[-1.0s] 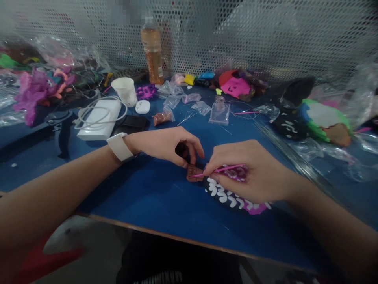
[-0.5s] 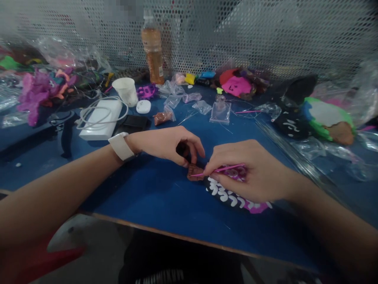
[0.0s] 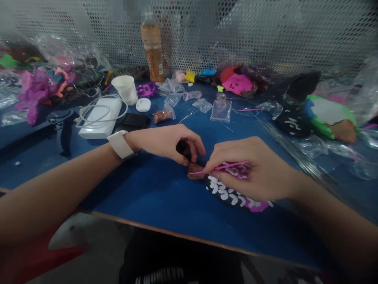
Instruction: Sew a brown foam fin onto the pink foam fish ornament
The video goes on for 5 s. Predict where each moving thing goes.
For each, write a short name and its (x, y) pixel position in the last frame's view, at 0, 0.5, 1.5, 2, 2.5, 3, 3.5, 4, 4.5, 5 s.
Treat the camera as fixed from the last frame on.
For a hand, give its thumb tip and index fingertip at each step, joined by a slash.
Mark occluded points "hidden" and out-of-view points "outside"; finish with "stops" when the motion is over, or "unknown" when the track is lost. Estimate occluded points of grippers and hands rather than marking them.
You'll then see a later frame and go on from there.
thin pink plastic needle tool: (219, 168) (216, 171) (219, 170) (219, 170) (219, 171) (252, 141) (246, 144) (240, 147) (234, 153) (224, 151)
left hand: (188, 165)/(205, 160) (189, 166)/(206, 160) (188, 165)/(205, 159) (188, 165)/(206, 159) (188, 165)/(206, 159) (186, 168)/(205, 162) (188, 172)/(201, 168) (207, 174)/(205, 172) (206, 171)/(203, 168) (207, 170)/(205, 169)
right hand: (218, 172)/(206, 178) (213, 175)/(201, 180) (218, 173)/(207, 180) (218, 174)/(207, 181) (218, 175)/(208, 181) (236, 145)/(233, 147) (230, 157)/(225, 158) (227, 160)/(226, 164) (226, 163)/(224, 169) (221, 161)/(215, 165)

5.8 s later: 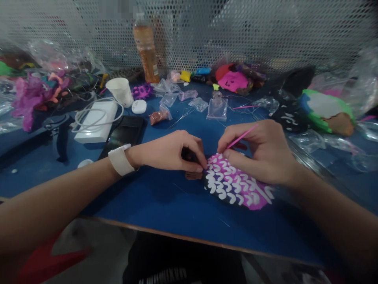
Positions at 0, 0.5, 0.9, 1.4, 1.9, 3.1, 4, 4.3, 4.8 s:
pink foam fish with white scales and brown fin: (236, 181) (236, 181) (236, 181) (236, 181) (236, 181) (248, 180) (254, 182) (257, 183) (257, 133)
thin pink plastic needle tool: (233, 143) (240, 142) (241, 141) (247, 138) (246, 138) (336, 111) (235, 141) (231, 139) (231, 139)
left hand: (204, 171)/(210, 172) (205, 170)/(208, 174) (195, 169)/(208, 177) (208, 176)/(209, 176) (207, 181)/(208, 176) (229, 214)/(233, 192) (237, 210)/(241, 206) (237, 210)/(239, 205) (223, 171)/(252, 146)
right hand: (222, 153)/(222, 158) (219, 154)/(226, 159) (222, 149)/(227, 155) (227, 146)/(229, 153) (233, 147)/(229, 152) (283, 123)/(289, 129) (232, 149)/(237, 152) (237, 167)/(241, 167) (244, 133)/(245, 126)

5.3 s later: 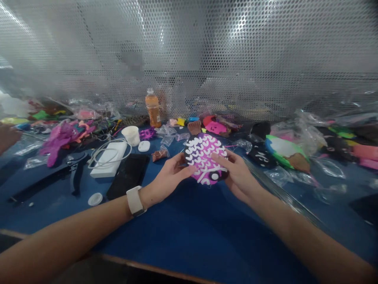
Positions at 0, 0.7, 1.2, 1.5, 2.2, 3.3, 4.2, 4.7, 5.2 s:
pink foam fish with white scales and brown fin: (206, 159) (180, 131) (175, 119) (174, 122) (172, 128) (174, 130) (171, 128) stops
left hand: (196, 166)/(197, 156) (177, 136)/(176, 135) (168, 117)/(172, 113) (171, 125)/(177, 121) (172, 126)/(177, 122) (170, 134)/(179, 124) (174, 157)/(177, 158) (176, 160)/(176, 160) (177, 161)/(177, 161)
right hand: (210, 155)/(211, 153) (211, 154)/(209, 156) (209, 159)/(209, 162) (206, 163)/(207, 168) (203, 165)/(206, 170) (202, 173)/(200, 171) (179, 227)/(184, 221) (188, 236)/(187, 229) outside/(177, 276)

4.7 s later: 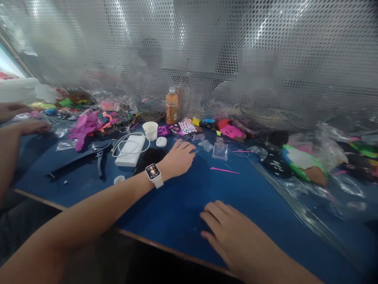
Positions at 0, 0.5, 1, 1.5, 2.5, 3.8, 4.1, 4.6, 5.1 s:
white bottle cap: (119, 180) (119, 180) (119, 180) (119, 180) (119, 180) (156, 91) (168, 81) (171, 88) (172, 88)
left hand: (192, 159)/(192, 159) (194, 160)/(192, 159) (203, 171)/(201, 170) (220, 193)/(216, 194) (122, 181)/(119, 172) (161, 92)/(161, 96) (171, 81)/(170, 81) (175, 88)/(173, 88) (172, 87)/(177, 88)
right hand: (203, 229)/(203, 223) (208, 271)/(196, 261) (224, 152)/(214, 149) (219, 164)/(216, 163) (223, 169)/(220, 170) (219, 174)/(216, 176) (219, 175)/(215, 177) stops

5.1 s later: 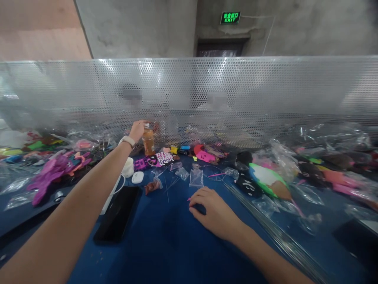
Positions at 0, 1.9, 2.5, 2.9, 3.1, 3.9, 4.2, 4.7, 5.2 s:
left hand: (145, 123)/(150, 124) (190, 225)/(197, 220) (175, 199)/(182, 196) (170, 188)/(172, 188) (170, 187)/(172, 188) (170, 188)/(174, 191) (174, 190)/(178, 194) (182, 199)/(182, 202) (185, 203)/(183, 208)
right hand: (192, 208)/(191, 212) (247, 184)/(247, 189) (199, 198)/(194, 197) (210, 185)/(204, 183) (213, 181)/(209, 179) (206, 186)/(204, 189) (204, 186)/(200, 188) (189, 200)/(190, 197) (185, 206)/(192, 203)

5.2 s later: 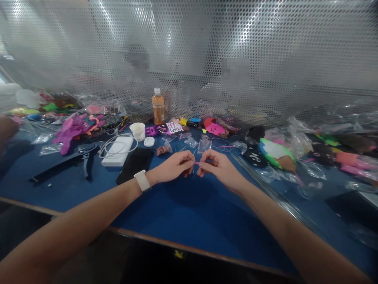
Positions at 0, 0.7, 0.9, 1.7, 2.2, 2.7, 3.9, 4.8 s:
right hand: (197, 164)/(203, 163) (196, 170)/(201, 166) (196, 166)/(203, 162) (199, 159)/(206, 161) (206, 154)/(207, 153) (202, 165)/(202, 167) (197, 163)/(197, 165) (199, 167)/(195, 170)

